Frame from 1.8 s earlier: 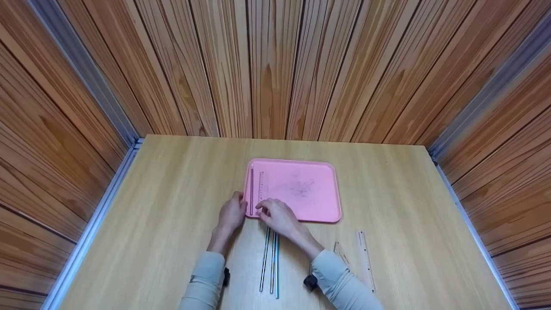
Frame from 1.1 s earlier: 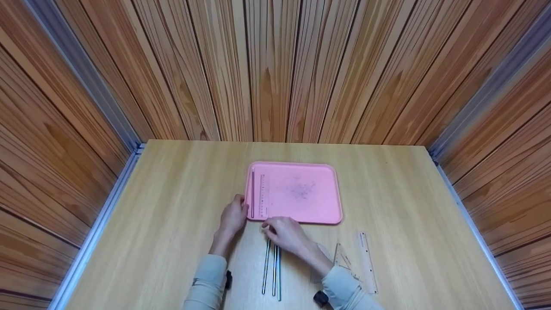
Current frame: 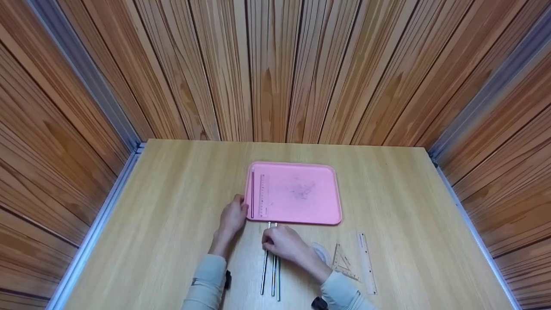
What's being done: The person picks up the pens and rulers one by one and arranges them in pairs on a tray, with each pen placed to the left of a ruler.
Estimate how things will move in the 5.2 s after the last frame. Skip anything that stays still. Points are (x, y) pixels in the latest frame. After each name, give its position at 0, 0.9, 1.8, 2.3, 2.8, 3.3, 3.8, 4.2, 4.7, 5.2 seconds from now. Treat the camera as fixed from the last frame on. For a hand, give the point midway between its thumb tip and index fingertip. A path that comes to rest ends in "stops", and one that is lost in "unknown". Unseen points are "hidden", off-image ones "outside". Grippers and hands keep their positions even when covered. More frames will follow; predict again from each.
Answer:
dark striped pencil: (265, 257) (266, 258) (265, 257) (263, 259) (265, 258) (266, 258) (269, 248) (274, 230) (279, 213) (280, 204)
right hand: (266, 245) (266, 248) (266, 245) (263, 248) (264, 249) (264, 247) (268, 237) (275, 221) (280, 204) (282, 194)

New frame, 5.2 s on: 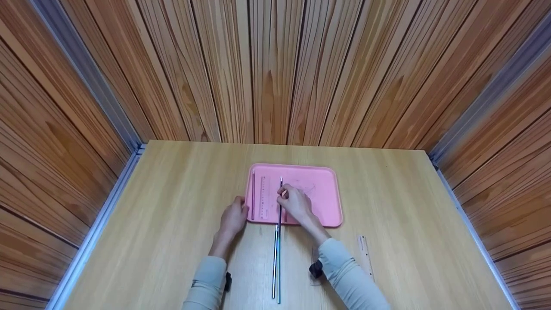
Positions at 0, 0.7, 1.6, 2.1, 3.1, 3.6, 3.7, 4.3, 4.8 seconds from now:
dark striped pencil: (281, 207) (279, 206) (277, 201) (276, 198) stops
right hand: (283, 196) (281, 194) (278, 193) (277, 194) (278, 193) (279, 196) (280, 197) (282, 206) (291, 214)

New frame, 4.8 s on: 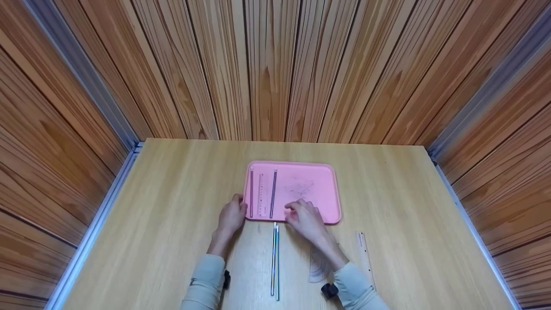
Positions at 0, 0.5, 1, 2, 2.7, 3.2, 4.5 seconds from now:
right hand: (289, 212) (301, 223) (309, 229) (314, 249) (310, 255) (310, 254) (315, 245)

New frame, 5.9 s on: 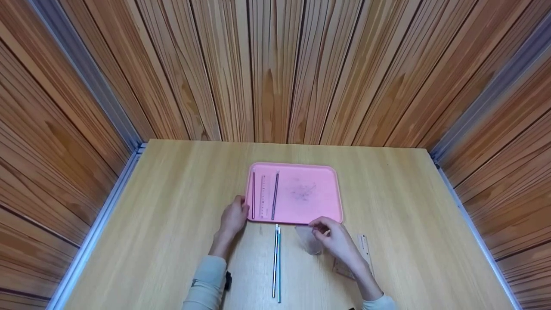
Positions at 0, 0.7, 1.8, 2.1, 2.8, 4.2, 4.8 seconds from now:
clear plastic protractor: (310, 239) (304, 227) (294, 206) (292, 202) (289, 198) (284, 196) (280, 195)
right hand: (315, 229) (313, 219) (303, 195) (300, 192) (298, 189) (293, 187) (290, 188)

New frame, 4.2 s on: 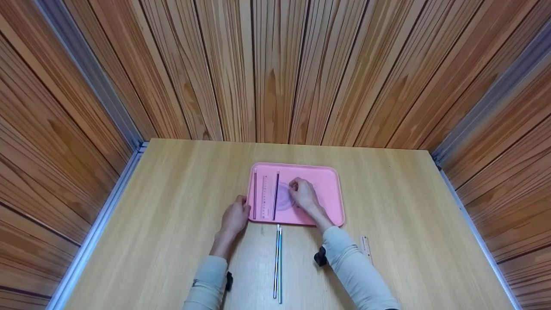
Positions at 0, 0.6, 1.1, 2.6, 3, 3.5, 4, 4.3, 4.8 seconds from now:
right hand: (294, 188) (292, 189) (291, 193) (276, 227) (275, 234) (274, 240) (272, 247) stops

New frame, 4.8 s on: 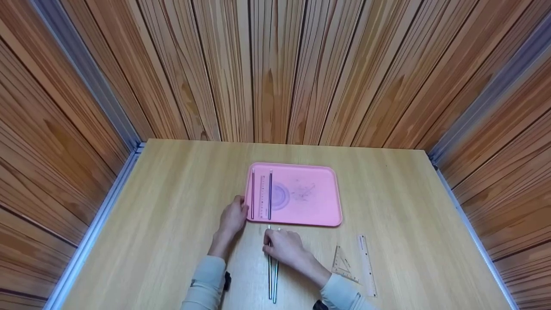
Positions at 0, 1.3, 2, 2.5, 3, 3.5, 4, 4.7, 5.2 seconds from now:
yellow and blue striped pencil: (269, 261) (283, 226) (291, 209) (293, 200) (295, 196) stops
right hand: (269, 246) (282, 212) (293, 194) (296, 186) (298, 183) (296, 183) (295, 186) (294, 188) (295, 194)

